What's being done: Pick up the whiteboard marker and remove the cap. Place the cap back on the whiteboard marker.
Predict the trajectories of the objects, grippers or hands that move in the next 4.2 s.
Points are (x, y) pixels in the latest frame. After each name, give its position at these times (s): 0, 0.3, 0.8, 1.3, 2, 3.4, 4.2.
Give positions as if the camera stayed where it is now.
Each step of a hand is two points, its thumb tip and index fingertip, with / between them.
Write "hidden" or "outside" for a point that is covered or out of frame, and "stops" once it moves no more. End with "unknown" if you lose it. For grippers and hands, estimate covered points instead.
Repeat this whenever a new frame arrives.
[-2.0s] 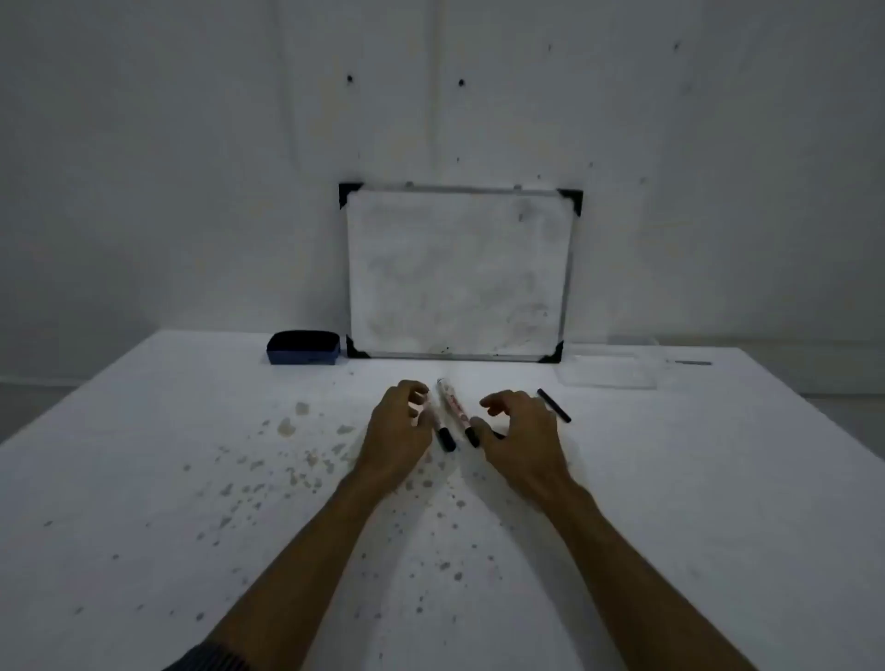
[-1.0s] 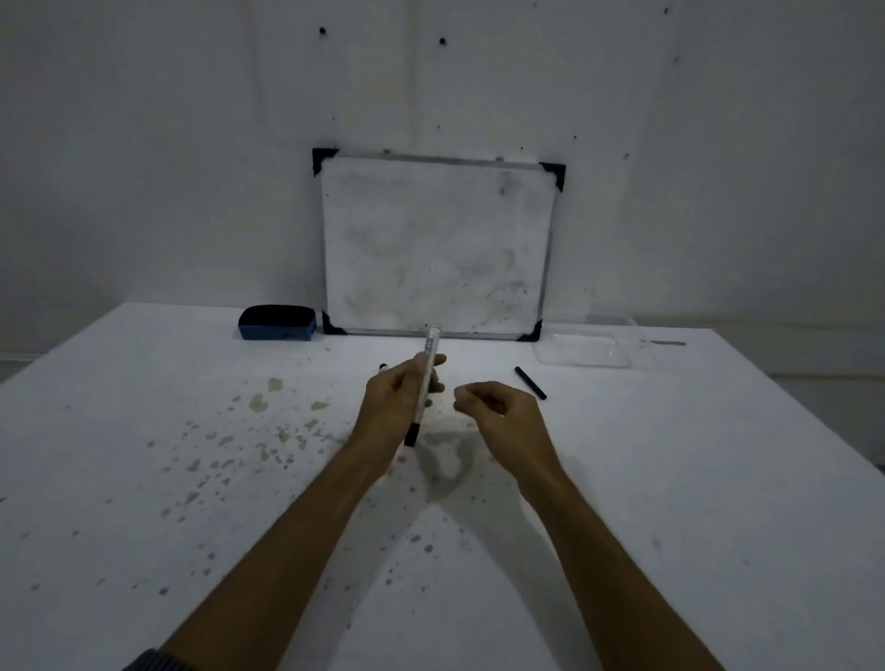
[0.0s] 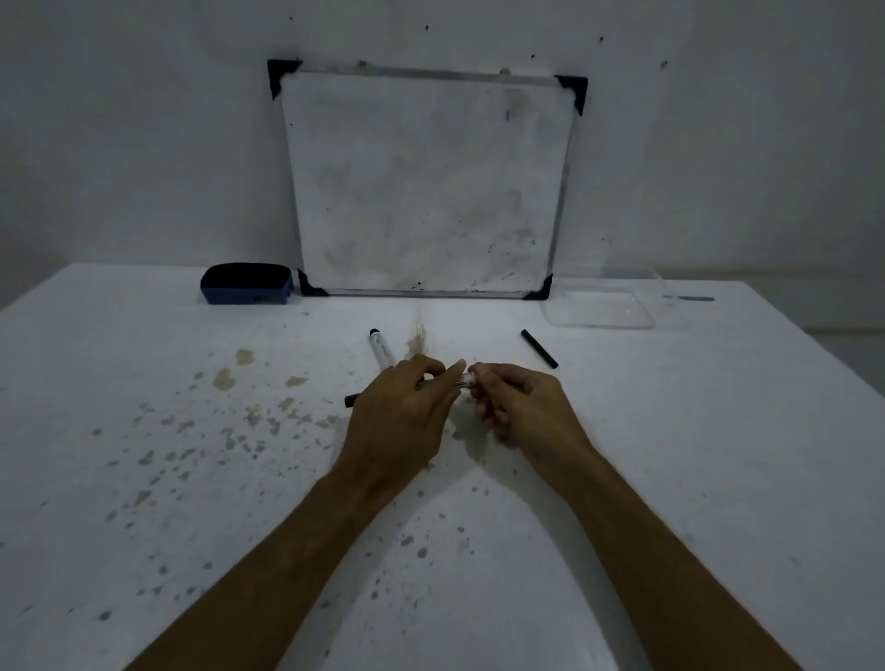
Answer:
white marker with red label: (451, 383) (451, 388) (445, 394) (395, 399) (412, 376) (486, 348) (468, 362)
white marker end plug: hidden hidden hidden (531, 353) (457, 405) hidden hidden
left hand: (450, 390)/(452, 362) (458, 391)/(455, 366) (456, 391)/(453, 373) (421, 380)/(417, 368) (429, 360)/(442, 364) (409, 378)/(460, 387) (423, 379)/(464, 386)
right hand: (481, 366)/(469, 380) (477, 367)/(469, 383) (473, 367)/(468, 381) (544, 339)/(535, 354) (461, 406)/(463, 388) (475, 350)/(463, 360) (456, 360)/(449, 371)

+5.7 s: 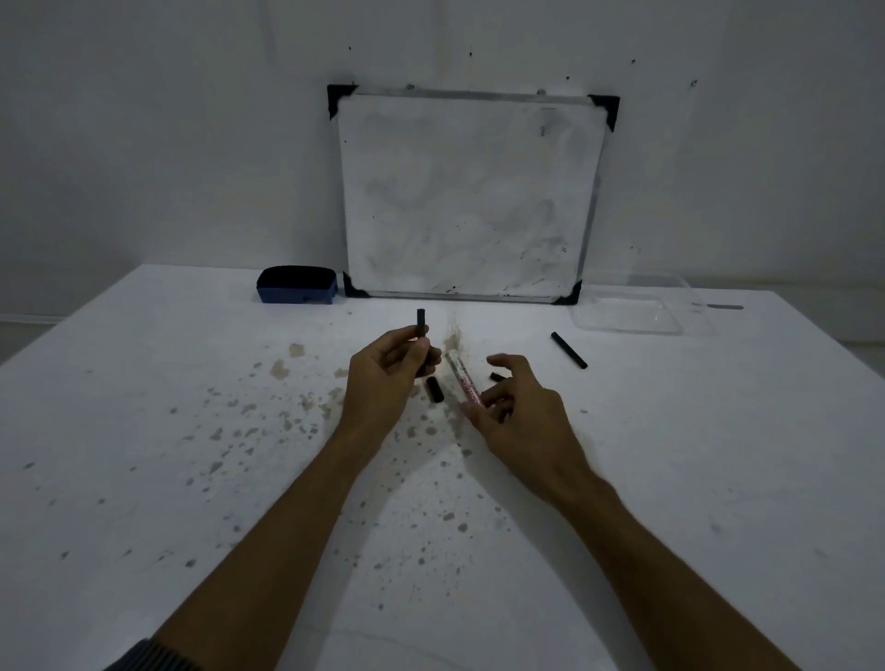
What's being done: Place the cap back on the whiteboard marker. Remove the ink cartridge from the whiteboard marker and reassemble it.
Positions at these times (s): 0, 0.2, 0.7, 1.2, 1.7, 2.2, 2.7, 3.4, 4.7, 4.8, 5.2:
white marker with red label: (469, 389) (472, 400) (489, 424) (489, 424) (489, 424) (489, 424) (480, 414) (469, 367) (482, 365) stops
black ink cartridge: (420, 332) (430, 334) (479, 376) (627, 341) (633, 304) (628, 325) stops
black ink cartridge: (501, 379) (501, 379) (501, 379) (501, 379) (501, 379) (501, 379) (511, 384) (513, 347) (542, 328) (542, 329) hidden
left hand: (420, 343)/(422, 329) (428, 342)/(428, 335) (483, 377)/(489, 368) (591, 358)/(556, 336) (593, 384)/(550, 341) (546, 337)/(544, 328) (504, 397)/(479, 421) (480, 368)/(466, 385) (490, 358)/(502, 350) (492, 360)/(501, 353) (484, 359)/(501, 368)
right hand: (464, 399)/(482, 365) (465, 400)/(479, 399) (511, 374)/(508, 371) (662, 342)/(656, 341) (649, 295)/(645, 295) (583, 338)/(582, 336) (541, 391)/(546, 368) (540, 359)/(536, 356) (562, 326)/(563, 307) (567, 325)/(565, 305) (539, 342)/(519, 330)

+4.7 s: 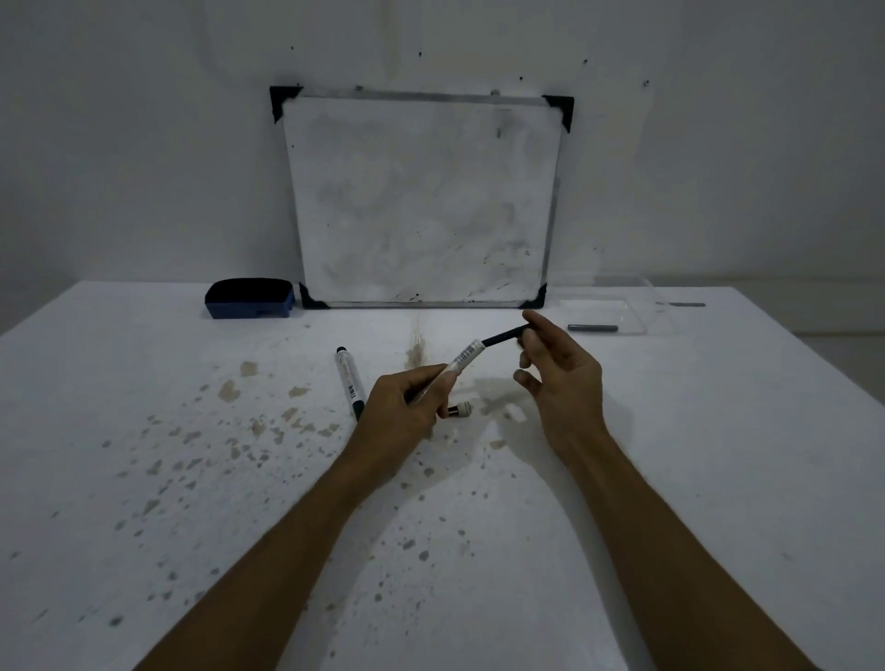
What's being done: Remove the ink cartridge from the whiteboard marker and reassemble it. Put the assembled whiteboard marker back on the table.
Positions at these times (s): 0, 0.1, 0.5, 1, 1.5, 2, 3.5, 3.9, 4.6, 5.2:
white marker with red label: (442, 378) (442, 379) (444, 380) (432, 367) (450, 383) (455, 379) (442, 377) (417, 389) (386, 361) (386, 361)
white marker with black ends: (351, 383) (351, 383) (351, 383) (351, 383) (351, 383) (351, 383) (351, 383) (351, 383) (348, 380) (437, 365)
white marker end plug: (459, 410) (459, 410) (459, 410) (460, 395) (502, 347) (493, 349) hidden hidden hidden hidden
left hand: (449, 371)/(462, 361) (451, 373)/(462, 364) (444, 372)/(462, 381) (431, 361)/(454, 358) (460, 382)/(462, 351) (455, 377)/(466, 354) (427, 372)/(416, 351) (362, 360)/(342, 352) (364, 372)/(338, 374) (435, 359)/(447, 364)
right hand: (523, 334)/(523, 314) (528, 333)/(525, 312) (500, 351)/(479, 340) (467, 393)/(463, 384) (511, 349)/(504, 342) (507, 353)/(495, 342) (453, 366)/(450, 359) (410, 357)/(416, 365) (425, 352)/(426, 359) (490, 354)/(477, 348)

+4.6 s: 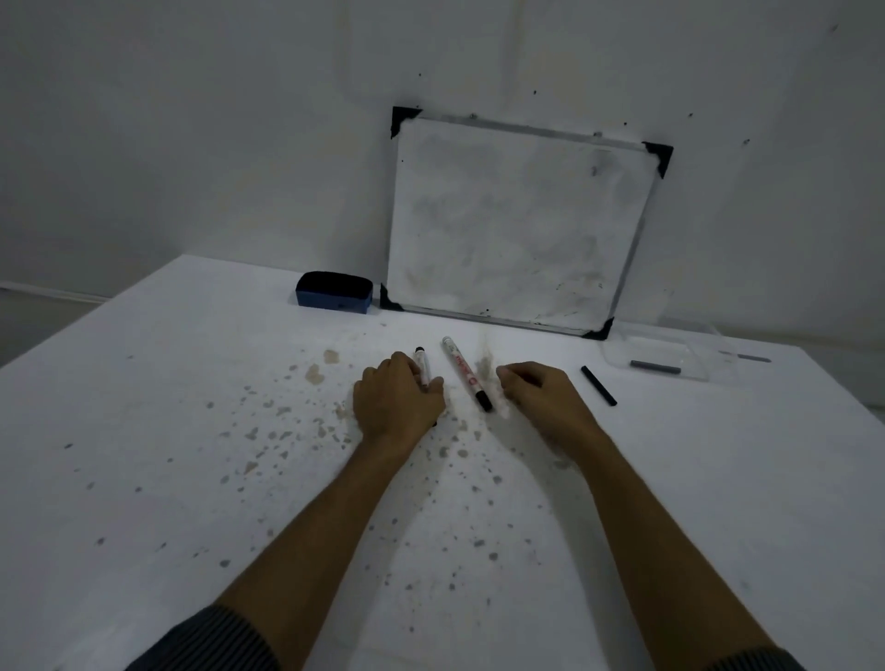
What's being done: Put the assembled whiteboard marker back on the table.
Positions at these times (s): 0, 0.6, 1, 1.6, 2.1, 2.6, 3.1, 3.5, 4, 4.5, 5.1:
white marker with black ends: (426, 380) (518, 380) (516, 401) (528, 398) (489, 415) (506, 406) (537, 383) (546, 385) (526, 391) (549, 383) (582, 400)
black marker end plug: hidden (545, 346) (545, 389) (546, 386) (551, 389) (532, 414) stops
black ink cartridge: hidden hidden hidden hidden hidden hidden hidden hidden hidden (483, 420) (494, 383)
left hand: (439, 376)/(413, 373) (516, 375)/(523, 381) (529, 398)/(522, 374) (534, 397)/(531, 379) (505, 381)/(515, 393) (486, 366)/(503, 376) (508, 383)/(520, 386) (491, 394)/(525, 400) (488, 394)/(513, 396) (500, 391)/(534, 412) (484, 388)/(503, 377)
right hand: (501, 366)/(498, 372) (570, 378)/(555, 370) (558, 383)/(548, 381) (560, 379)/(545, 388) (564, 394)/(560, 386) (543, 411)/(544, 388) (556, 374)/(538, 375) (565, 367)/(550, 377) (528, 382)/(520, 384) (564, 367)/(552, 383) (580, 403)/(592, 396)

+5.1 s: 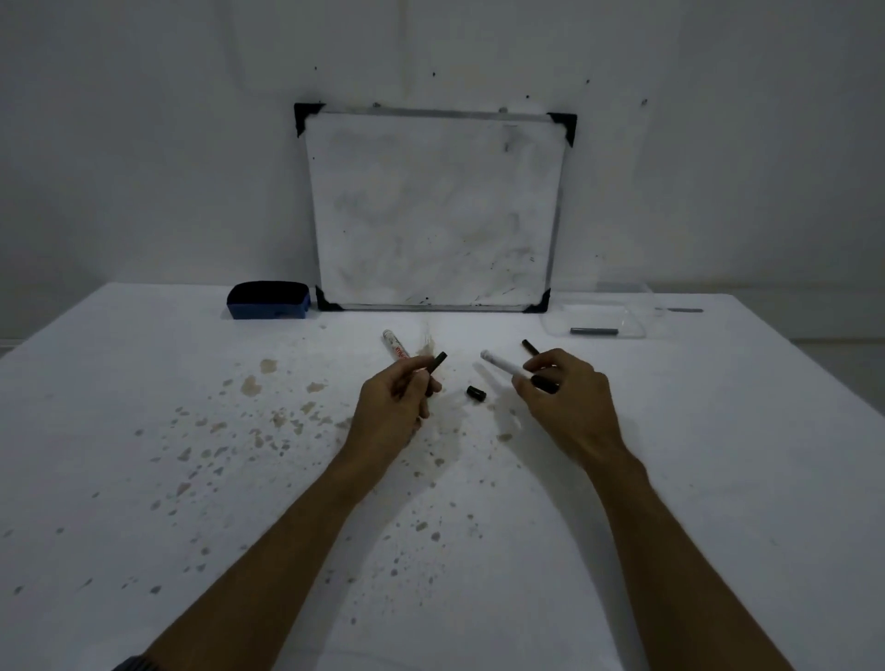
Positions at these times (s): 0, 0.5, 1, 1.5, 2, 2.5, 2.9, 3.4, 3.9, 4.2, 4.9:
white marker with black ends: (519, 372) (518, 394) (514, 407) (514, 407) (514, 407) (490, 398) (461, 385) (449, 373) (449, 370) (453, 375) (443, 373)
black ink cartridge: (534, 351) (534, 351) (534, 351) (534, 351) (534, 351) (534, 351) (534, 351) (538, 357) (505, 339) (503, 342) (474, 345)
black ink cartridge: (430, 368) (482, 366) (600, 289) (600, 303) (603, 327) stops
left hand: (419, 374)/(436, 361) (477, 361)/(483, 357) (590, 290)/(586, 282) (600, 289)/(598, 284) (524, 361)/(530, 358) (452, 365)/(449, 356) (450, 352)/(461, 351) (455, 359)/(458, 361) (455, 355)/(458, 337) (461, 364)/(466, 343) (450, 357)/(457, 339)
right hand: (515, 376)/(527, 367) (555, 397)/(557, 383) (608, 389)/(635, 367) (606, 387)/(634, 367) (545, 401)/(552, 389) (495, 401)/(500, 395) (467, 384)/(469, 378) (542, 362)/(556, 358) (526, 333)/(518, 333) (526, 330)/(514, 338) (487, 345)/(479, 340)

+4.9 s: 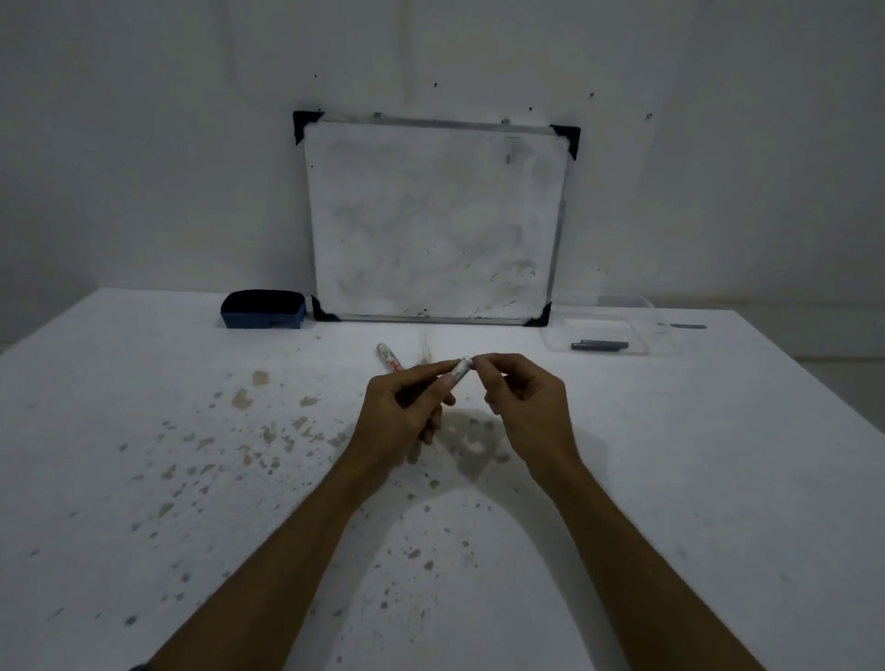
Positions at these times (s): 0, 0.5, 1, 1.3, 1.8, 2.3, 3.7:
white marker with red label: (394, 365) (394, 365) (394, 365) (394, 365) (394, 365) (394, 365) (444, 381)
white marker with black ends: (440, 392) (405, 377) (440, 401) (443, 402) (439, 402) (438, 404) (412, 382)
black marker end plug: hidden (422, 425) (496, 372) (488, 374) (486, 378) (479, 383) hidden
left hand: (448, 375)/(455, 356) (406, 361)/(413, 344) (459, 387)/(465, 368) (460, 389)/(465, 367) (455, 390)/(464, 371) (451, 391)/(463, 378) (415, 361)/(404, 354)
right hand: (486, 364)/(478, 358) (404, 427)/(420, 407) (506, 371)/(494, 356) (497, 374)/(486, 365) (492, 381)/(482, 366) (485, 386)/(476, 373) (430, 342)/(449, 369)

